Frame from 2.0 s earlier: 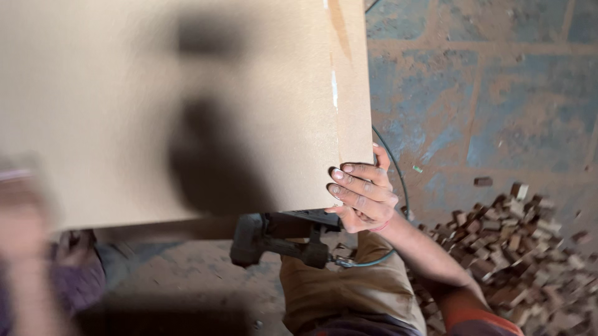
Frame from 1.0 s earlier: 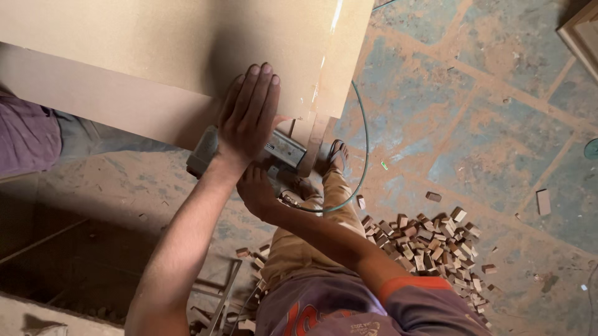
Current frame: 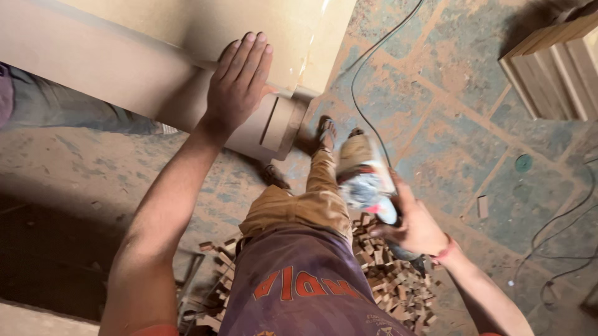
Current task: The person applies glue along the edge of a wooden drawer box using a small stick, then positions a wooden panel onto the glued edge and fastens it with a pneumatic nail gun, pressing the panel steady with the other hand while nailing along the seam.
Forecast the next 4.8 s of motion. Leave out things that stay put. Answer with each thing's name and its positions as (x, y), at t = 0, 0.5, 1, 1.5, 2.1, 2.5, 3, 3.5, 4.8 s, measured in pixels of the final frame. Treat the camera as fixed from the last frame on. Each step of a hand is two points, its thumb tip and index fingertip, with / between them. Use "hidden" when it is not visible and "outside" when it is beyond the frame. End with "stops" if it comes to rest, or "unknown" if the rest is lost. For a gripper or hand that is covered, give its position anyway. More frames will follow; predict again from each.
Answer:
pneumatic nail gun: (366, 182) (502, 54) outside outside (551, 17) (488, 61) (519, 67) outside outside
large beige wooden panel: (220, 33) (239, 42) (236, 9) (225, 22) (210, 2) stops
left hand: (276, 87)/(267, 50) (274, 84)/(263, 55) (269, 77)/(268, 46) (257, 79)/(256, 50) (370, 113)/(372, 105) (334, 60)/(326, 51) (334, 57)/(325, 58) (553, 22)/(554, 5) (508, 218)/(475, 185)
right hand: (374, 232)/(386, 176) (481, 102)/(487, 97) outside outside (522, 48)/(526, 47) (496, 76)/(497, 81) (509, 88)/(510, 88) outside outside/(595, 108)

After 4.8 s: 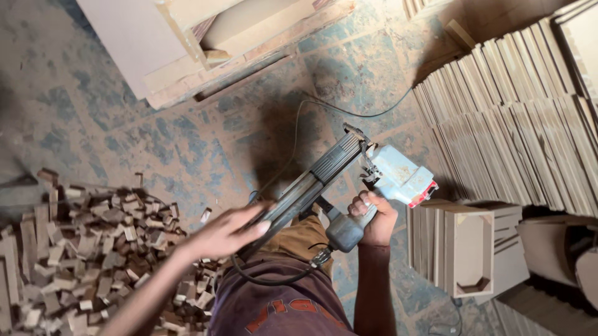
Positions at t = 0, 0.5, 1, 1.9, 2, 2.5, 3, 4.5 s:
pneumatic nail gun: (369, 187) (363, 157) (369, 116) (367, 67) (366, 63) (461, 4) outside outside
large beige wooden panel: (201, 9) (201, 9) (201, 9) (201, 9) (201, 9) outside outside outside
left hand: (272, 219)/(278, 199) (322, 162)/(313, 130) (306, 131)/(294, 102) (272, 77)/(263, 56) (263, 63)/(251, 45) outside outside outside
right hand: (373, 196)/(372, 199) (359, 171)/(357, 176) (373, 128)/(360, 111) (376, 82)/(362, 79) (372, 82)/(371, 91) (436, 46)/(438, 40) outside outside

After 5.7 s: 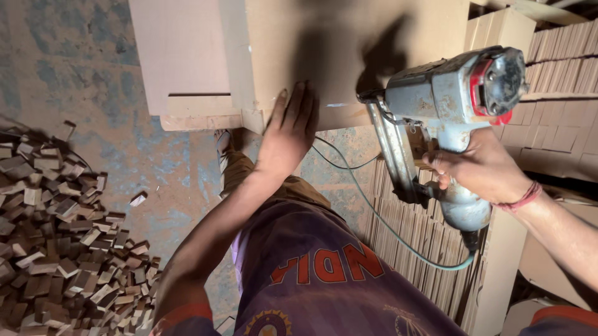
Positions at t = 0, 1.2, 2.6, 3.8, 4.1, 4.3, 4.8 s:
pneumatic nail gun: (444, 117) (369, 126) (254, 232) (181, 107) (172, 105) (174, 105) (170, 99)
large beige wooden panel: (355, 51) (383, 29) outside stops
left hand: (309, 128)/(306, 93) (262, 74)/(249, 37) (246, 79)/(288, 50) (257, 63)/(317, 71) (256, 61)/(312, 71) stops
right hand: (436, 163)/(425, 145) (370, 179)/(355, 174) (230, 239)/(228, 245) (170, 72)/(179, 81) (165, 72)/(172, 77) (166, 74)/(171, 78) (160, 66)/(166, 69)

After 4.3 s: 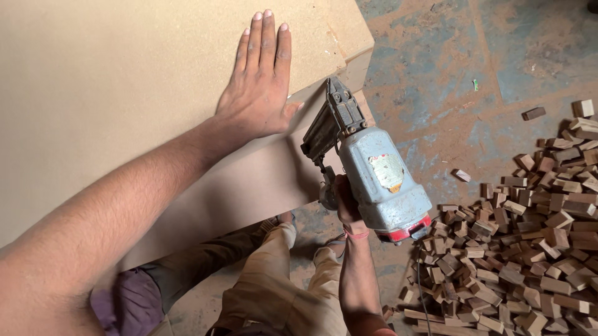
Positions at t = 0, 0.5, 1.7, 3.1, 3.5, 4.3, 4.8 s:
pneumatic nail gun: (370, 168) (365, 172) (341, 184) (301, 206) (312, 222) (187, 153) (175, 157)
left hand: (298, 102)/(281, 28) (297, 104)/(280, 32) (234, 137)/(210, 77) (216, 141)/(203, 90) (184, 152)/(163, 118) (197, 139)/(172, 113) (199, 138)/(175, 112)
right hand: (343, 182)/(345, 176) (337, 187)/(339, 182) (309, 202)/(317, 191) (280, 224)/(286, 215) (294, 255)/(297, 255) (187, 177)/(198, 170) (181, 189)/(187, 183)

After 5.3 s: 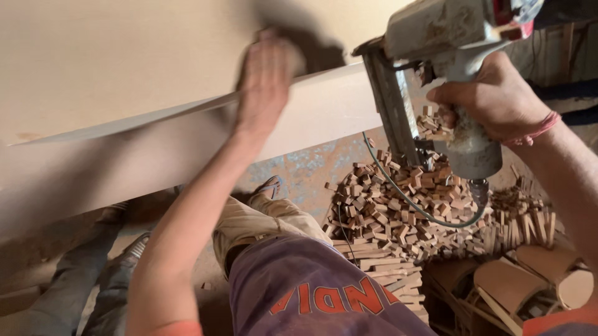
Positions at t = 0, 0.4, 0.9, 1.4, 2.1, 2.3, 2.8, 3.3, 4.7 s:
pneumatic nail gun: (447, 65) (411, 72) (343, 149) (299, 151) (369, 152) (390, 110) (371, 86) (372, 84) (293, 175)
left hand: (282, 73)/(281, 42) (260, 84)/(253, 56) (252, 73)/(254, 32) (260, 85)/(249, 35) (257, 72)/(254, 37) (261, 67)/(260, 38) (269, 77)/(268, 46) (249, 88)/(243, 57) (175, 100)/(182, 56)
right hand: (435, 96)/(433, 85) (402, 104)/(396, 86) (318, 170)/(322, 166) (268, 158)/(276, 150) (340, 171)/(346, 166) (371, 142)/(380, 120) (363, 113)/(359, 102) (363, 111)/(356, 88) (262, 191)/(261, 195)

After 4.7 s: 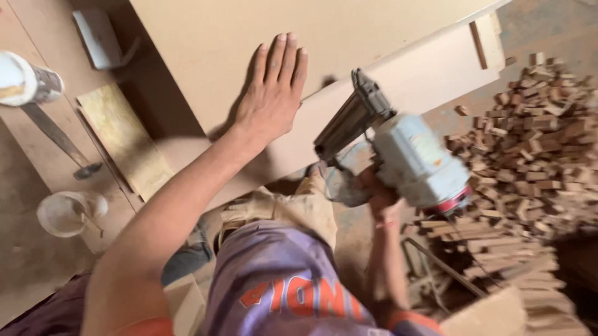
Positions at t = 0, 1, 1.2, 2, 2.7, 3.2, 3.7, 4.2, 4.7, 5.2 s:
pneumatic nail gun: (402, 149) (326, 159) (330, 159) (358, 141) (343, 120) (319, 122) (311, 129) (319, 156) (313, 200) (274, 181)
left hand: (291, 95)/(296, 54) (271, 109)/(266, 54) (269, 108)/(265, 56) (247, 131)/(227, 109) (250, 131)/(239, 111) (227, 123)/(212, 93) (236, 106)/(208, 71) (224, 111)/(195, 73) (234, 139)/(213, 93) (231, 131)/(203, 86)
right hand: (371, 170)/(371, 174) (303, 170)/(303, 169) (307, 169)/(308, 168) (344, 175)/(351, 152) (330, 159)/(331, 144) (317, 173)/(320, 166) (308, 189)/(323, 189) (305, 203)/(314, 192) (286, 212)/(289, 208) (251, 187)/(256, 183)

